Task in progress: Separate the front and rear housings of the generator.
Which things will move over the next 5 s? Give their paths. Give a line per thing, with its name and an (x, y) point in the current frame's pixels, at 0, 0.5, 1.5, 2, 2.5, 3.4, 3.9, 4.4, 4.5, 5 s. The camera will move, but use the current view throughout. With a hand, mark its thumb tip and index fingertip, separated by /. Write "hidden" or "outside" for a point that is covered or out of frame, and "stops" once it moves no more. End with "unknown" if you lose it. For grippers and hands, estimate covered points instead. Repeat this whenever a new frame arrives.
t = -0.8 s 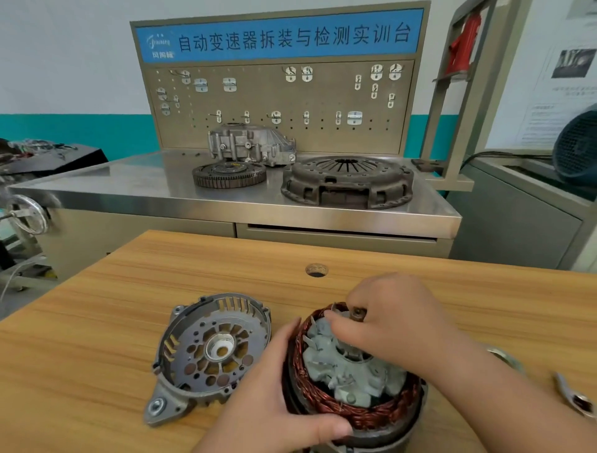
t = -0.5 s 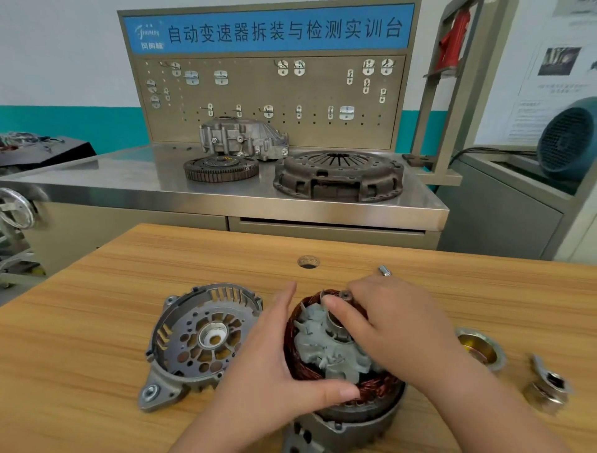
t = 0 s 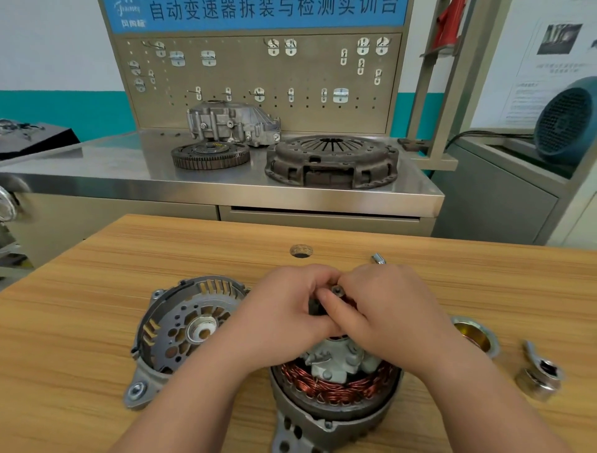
gray vented rear housing cover: (191, 333) (191, 333) (191, 333) (191, 333) (191, 333) (229, 280) (216, 291) stops
copper-wound stator and rotor assembly: (336, 353) (341, 356) (342, 356) (342, 355) (339, 332) (335, 344) (343, 358) (338, 329) (340, 309) (324, 254)
gray bowl-shaped front housing: (334, 403) (334, 403) (334, 403) (346, 397) (341, 386) (345, 413) stops
left hand: (343, 317)/(361, 290) (341, 317)/(337, 266) (353, 442)/(293, 276) unknown
right hand: (321, 291)/(358, 314) (320, 296)/(355, 316) (301, 337)/(351, 307) (305, 320)/(317, 308) (307, 292)/(319, 280) (304, 306)/(316, 304) (314, 332)/(330, 329) (309, 289)/(320, 290) (311, 260)/(319, 263) (298, 216)/(305, 215)

